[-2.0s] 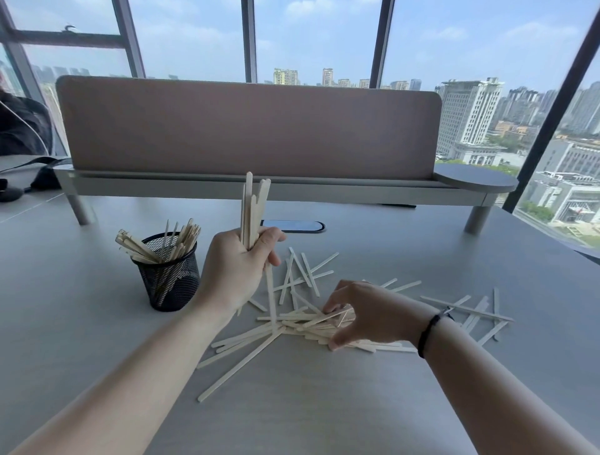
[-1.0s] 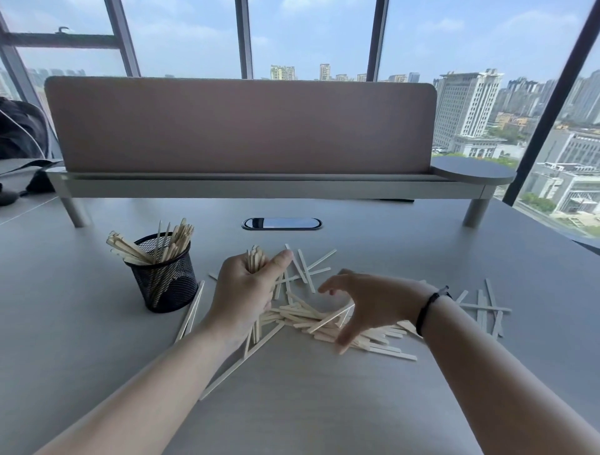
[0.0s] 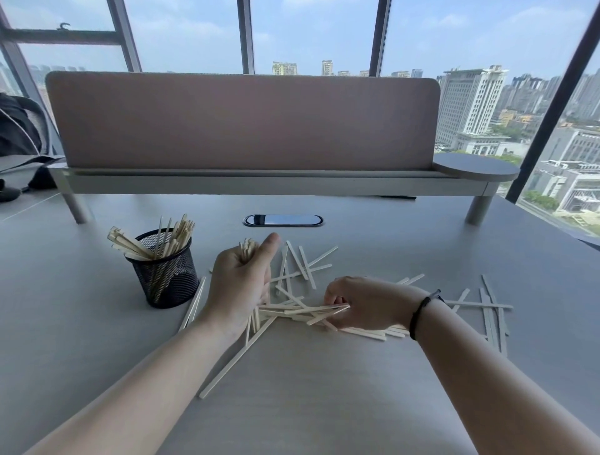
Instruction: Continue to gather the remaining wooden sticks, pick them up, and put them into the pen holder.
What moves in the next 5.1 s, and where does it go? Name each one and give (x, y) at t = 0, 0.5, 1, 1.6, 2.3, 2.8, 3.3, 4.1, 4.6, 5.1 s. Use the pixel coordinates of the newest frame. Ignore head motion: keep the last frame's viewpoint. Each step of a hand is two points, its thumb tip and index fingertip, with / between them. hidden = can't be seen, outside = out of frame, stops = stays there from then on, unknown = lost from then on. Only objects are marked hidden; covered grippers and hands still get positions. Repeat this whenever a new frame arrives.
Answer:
bundle of wooden sticks: (250, 267) (245, 267) (242, 265) (242, 266) (240, 264) (239, 263) (237, 263) (228, 263) (227, 267) (265, 275)
bundle of wooden sticks: (317, 313) (307, 307) (306, 308) (301, 309) (303, 303) (316, 295) (345, 255) (323, 253) (360, 227) (323, 279)
left hand: (277, 237)/(247, 280) (271, 233)/(242, 275) (264, 230)/(243, 274) (265, 230)/(244, 277) (261, 227)/(239, 271) (258, 225)/(235, 269) (256, 224)/(236, 269) (231, 209)/(242, 223) (221, 201)/(232, 247) (303, 247)/(272, 282)
right hand: (323, 321)/(326, 306) (322, 307)/(319, 309) (311, 307)/(313, 303) (311, 316)/(320, 313) (313, 304)/(320, 306) (314, 304)/(346, 302) (329, 257)/(367, 269) (305, 259)/(349, 279) (329, 206)/(365, 241) (289, 268)/(311, 298)

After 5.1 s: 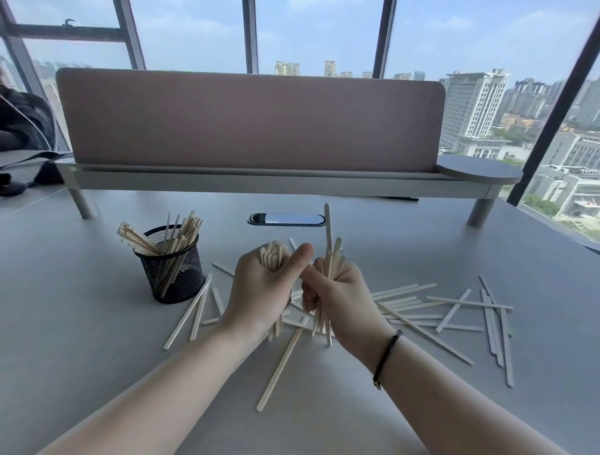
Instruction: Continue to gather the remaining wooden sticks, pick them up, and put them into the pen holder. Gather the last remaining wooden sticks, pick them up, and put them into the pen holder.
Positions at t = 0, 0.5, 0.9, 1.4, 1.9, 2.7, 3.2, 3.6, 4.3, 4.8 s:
bundle of wooden sticks: (273, 272) (266, 279) (142, 191) (142, 226) hidden hidden hidden hidden hidden hidden
bundle of wooden sticks: (329, 277) (336, 288) (258, 212) (161, 222) (169, 239) hidden hidden hidden hidden hidden
bundle of wooden sticks: hidden hidden hidden hidden hidden hidden hidden (278, 312) (311, 327) (305, 332)
left hand: (311, 244)/(278, 279) (301, 241)/(272, 289) (145, 114)/(122, 171) (151, 172)/(155, 204) (118, 168)/(157, 192) (195, 245)/(177, 192) (209, 233)/(208, 228) (270, 344)/(262, 292) (317, 346)/(308, 302) (333, 337)/(328, 302)
right hand: (296, 265)/(318, 295) (299, 259)/(331, 291) (246, 150)/(272, 198) (146, 169)/(151, 188) (175, 159)/(166, 169) (170, 195)/(151, 213) (275, 279)/(286, 248) (380, 325)/(388, 283) (368, 315)/(383, 288) (317, 297)/(328, 280)

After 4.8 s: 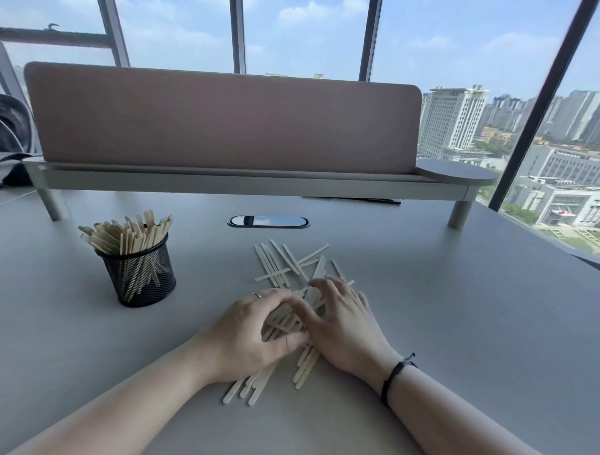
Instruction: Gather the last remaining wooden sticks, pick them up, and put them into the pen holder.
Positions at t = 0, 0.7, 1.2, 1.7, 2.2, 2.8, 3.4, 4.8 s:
bundle of wooden sticks: (279, 333) (270, 341) (260, 345) (256, 340) (251, 333) (259, 335) (270, 332) (230, 291)
bundle of wooden sticks: hidden hidden hidden hidden hidden hidden (321, 343) (295, 338)
left hand: (307, 336)/(304, 302) (303, 366)/(292, 290) (271, 337)/(270, 334) (281, 322)/(268, 296) (286, 348)/(282, 292) (283, 347)/(293, 308) (285, 357)/(274, 290) (250, 299)/(199, 307)
right hand: (291, 296)/(306, 280) (305, 277)/(306, 265) (343, 296)/(341, 308) (315, 313)/(298, 309) (254, 257)/(281, 245) (279, 302)/(262, 294) (313, 383)/(305, 312) (267, 377)/(295, 273)

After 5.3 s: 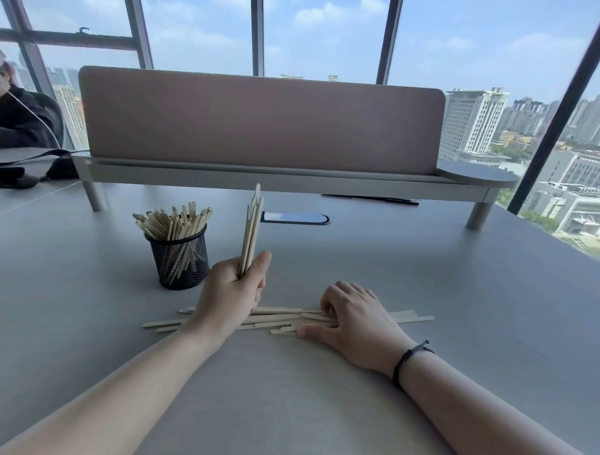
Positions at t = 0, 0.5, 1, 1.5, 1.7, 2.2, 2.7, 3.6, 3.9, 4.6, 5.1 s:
bundle of wooden sticks: (249, 246) (273, 267) (259, 274) (249, 279) (245, 274) (244, 270) (280, 294) (237, 279) (240, 280) (94, 159) (135, 177)
bundle of wooden sticks: (319, 320) (316, 318) (312, 315) (314, 311) (317, 313) (323, 301) (330, 308) (304, 274) (304, 297) (215, 186) (180, 209)
left hand: (269, 254)/(254, 288) (293, 272)/(274, 309) (282, 263)/(257, 297) (278, 261)/(256, 302) (272, 255)/(247, 295) (271, 255)/(241, 290) (311, 287)/(287, 307) (259, 242)/(251, 279) (273, 254)/(257, 285) (85, 103)/(110, 166) (133, 137)/(171, 189)
right hand: (298, 331)/(326, 316) (293, 332)/(331, 318) (290, 328)/(332, 317) (300, 319)/(336, 316) (310, 312)/(338, 315) (304, 300)/(352, 313) (290, 316)/(314, 323) (273, 238)/(280, 277) (274, 254)/(303, 291) (237, 122)/(235, 180) (201, 152)/(196, 178)

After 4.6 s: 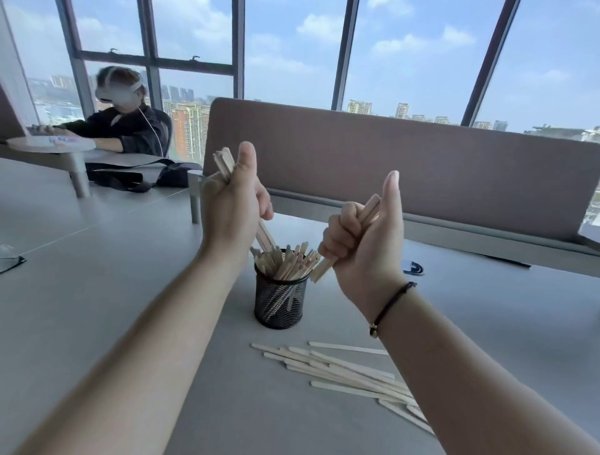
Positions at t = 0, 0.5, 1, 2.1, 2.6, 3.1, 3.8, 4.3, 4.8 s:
bundle of wooden sticks: (245, 200) (260, 211) (276, 231) hidden hidden hidden hidden hidden hidden
bundle of wooden sticks: (348, 237) (298, 251) (296, 255) hidden hidden hidden hidden hidden hidden
bundle of wooden sticks: (328, 368) (328, 368) (328, 368) (328, 368) (345, 371) (361, 375) (422, 403) (409, 395) (413, 391)
bundle of wooden sticks: outside outside outside outside outside outside (490, 441) (469, 437) (471, 429)
left hand: (247, 145)/(259, 209) (267, 174)/(289, 226) (284, 205)/(288, 237) (299, 206)/(293, 233) (435, 394)/(407, 314) (397, 405)/(376, 347) outside/(450, 360) (436, 432)/(420, 346) (432, 408)/(436, 356)
right hand: (388, 175)/(369, 234) (326, 194)/(322, 222) (312, 236)/(302, 224) (324, 237)/(316, 223) (480, 396)/(458, 365) outside/(492, 389) (425, 428)/(438, 349) outside/(428, 354) (410, 450)/(417, 376)

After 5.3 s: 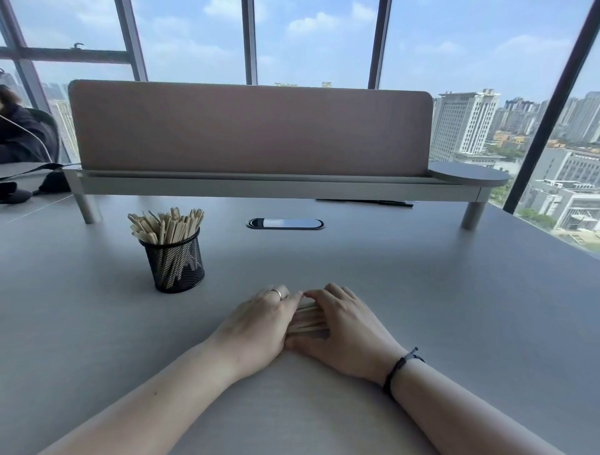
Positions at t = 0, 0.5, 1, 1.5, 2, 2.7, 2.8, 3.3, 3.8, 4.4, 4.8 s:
bundle of wooden sticks: (298, 317) (294, 309) (254, 282) (266, 321) (272, 319) (284, 322) (284, 322) (282, 325) (280, 326) (259, 317) (262, 315)
bundle of wooden sticks: (315, 325) (313, 326) (295, 329) (306, 327) (308, 329) (309, 329) (308, 329) (310, 331) (310, 332) (311, 327) (308, 323)
left hand: (294, 315)/(307, 290) (273, 314)/(286, 297) (275, 283)/(251, 292) (288, 338)/(285, 322) (285, 332)/(291, 321) (292, 326)/(301, 314) (294, 327)/(305, 313) (299, 332)/(294, 328) (286, 329)/(282, 332) (288, 323)/(285, 324) (290, 321)/(293, 305)
right hand: (284, 342)/(297, 291) (291, 338)/(314, 265) (292, 334)/(296, 318) (305, 332)/(306, 312) (307, 333)/(304, 324) (306, 326)/(304, 323) (306, 324)/(304, 325) (305, 328)/(308, 329) (307, 329)/(307, 322) (328, 326)/(317, 315) (318, 324)/(316, 320)

